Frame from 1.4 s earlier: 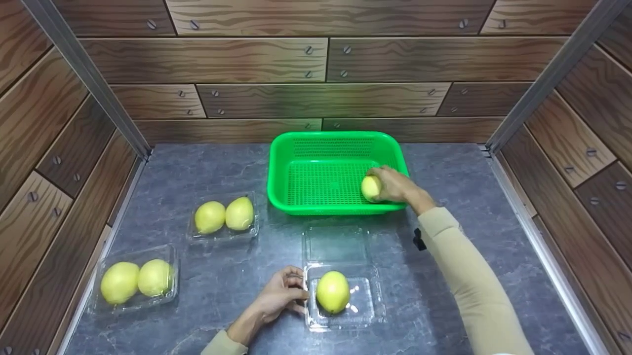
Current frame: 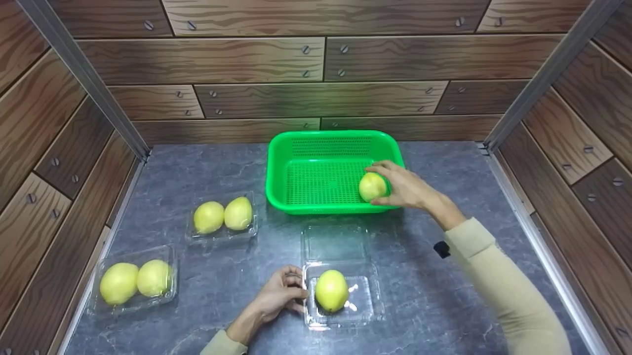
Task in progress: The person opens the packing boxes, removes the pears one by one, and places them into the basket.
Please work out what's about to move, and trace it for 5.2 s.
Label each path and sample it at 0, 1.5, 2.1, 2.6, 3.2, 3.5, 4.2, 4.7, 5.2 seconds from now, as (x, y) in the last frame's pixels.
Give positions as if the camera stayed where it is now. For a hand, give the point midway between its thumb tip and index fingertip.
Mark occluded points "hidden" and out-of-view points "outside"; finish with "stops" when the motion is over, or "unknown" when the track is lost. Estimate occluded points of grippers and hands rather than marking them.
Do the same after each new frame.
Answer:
yellow pear: (332, 291) (332, 291) (332, 292) (332, 295) (331, 294) (331, 294) (335, 290) (342, 270) (348, 233)
right hand: (375, 192) (346, 283) (341, 298) (338, 303) (336, 301) (337, 302) (341, 297) (348, 279) (355, 242)

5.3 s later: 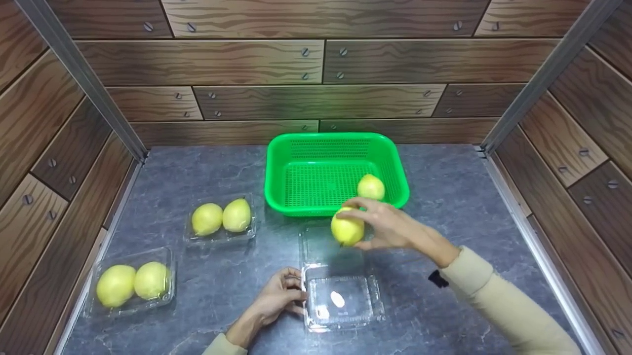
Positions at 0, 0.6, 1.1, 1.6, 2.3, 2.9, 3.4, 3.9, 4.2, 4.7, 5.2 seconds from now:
yellow pear: (348, 227) (356, 184) (360, 166) (355, 162) (352, 168) (353, 170) (361, 170) stops
right hand: (354, 236) (359, 194) (362, 174) (358, 169) (356, 172) (356, 171) (363, 166) (378, 168) (386, 176) (391, 211) (397, 242)

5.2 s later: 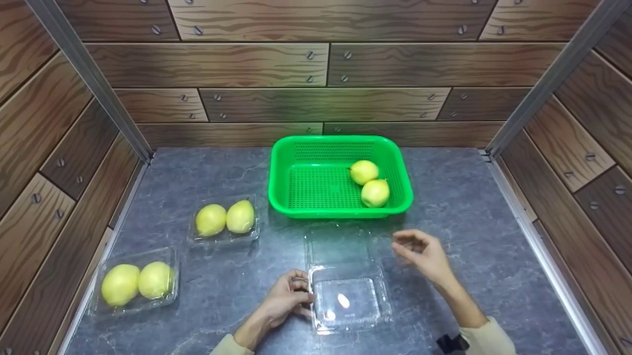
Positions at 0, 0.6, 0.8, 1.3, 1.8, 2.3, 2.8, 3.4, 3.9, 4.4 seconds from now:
clear plastic clamshell box: (346, 280) (347, 281) (349, 280) (355, 280) (365, 279) (381, 278) (396, 276) (412, 272) (431, 270) (444, 261)
left hand: (322, 292) (325, 292) (326, 292) (333, 292) (339, 287) (333, 267) (325, 247) (315, 226) (316, 219) (317, 217)
right hand: (400, 245) (399, 268) (398, 273) (398, 278) (407, 280) (423, 278) (437, 277) (452, 275) (469, 274) (487, 267)

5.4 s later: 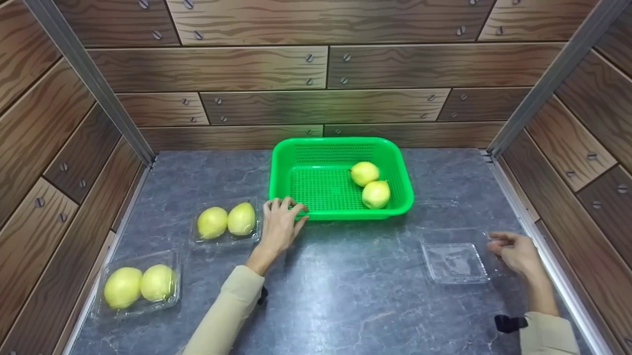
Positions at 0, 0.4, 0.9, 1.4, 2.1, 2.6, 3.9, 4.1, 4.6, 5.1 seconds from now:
clear plastic clamshell box: (450, 243) (450, 238) (450, 238) (450, 238) (450, 230) (447, 219) (441, 193) (439, 190) stops
right hand: (493, 244) (493, 241) (471, 268) (465, 278) (462, 271) (462, 257) (455, 221) (453, 217) (454, 212) (452, 208)

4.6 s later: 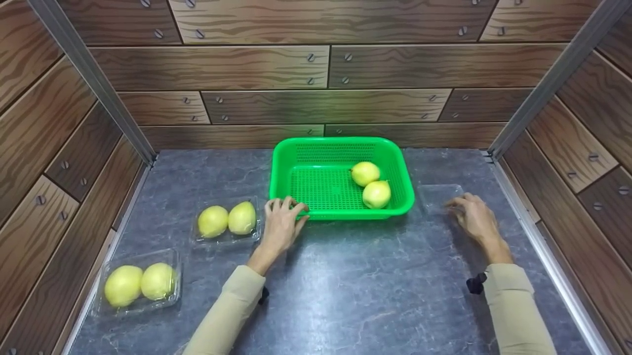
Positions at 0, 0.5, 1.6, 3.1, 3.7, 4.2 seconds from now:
left hand: (319, 217) (319, 217) (319, 217) (253, 217) (253, 222) (254, 225)
right hand: (454, 212) (453, 209) (408, 214) (400, 218) stops

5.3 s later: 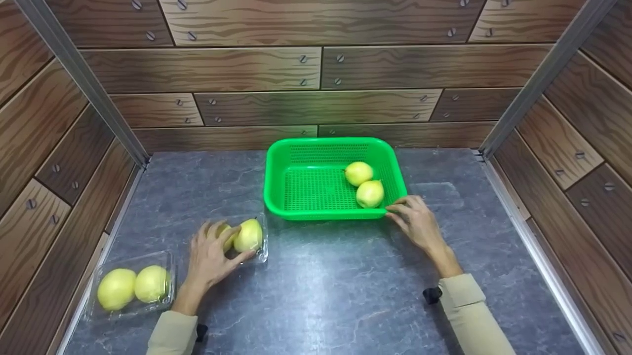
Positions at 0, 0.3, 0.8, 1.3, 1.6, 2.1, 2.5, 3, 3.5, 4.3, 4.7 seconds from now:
clear plastic box of two pears: (233, 240) (236, 244) (244, 250) (253, 256) (259, 258) (271, 262) (281, 263) (294, 266) (306, 267) (316, 267) (316, 267)
left hand: (258, 242) (261, 247) (268, 255) (278, 260) (284, 263) (294, 267) (304, 269) (316, 273) (328, 275) (335, 276) (334, 276)

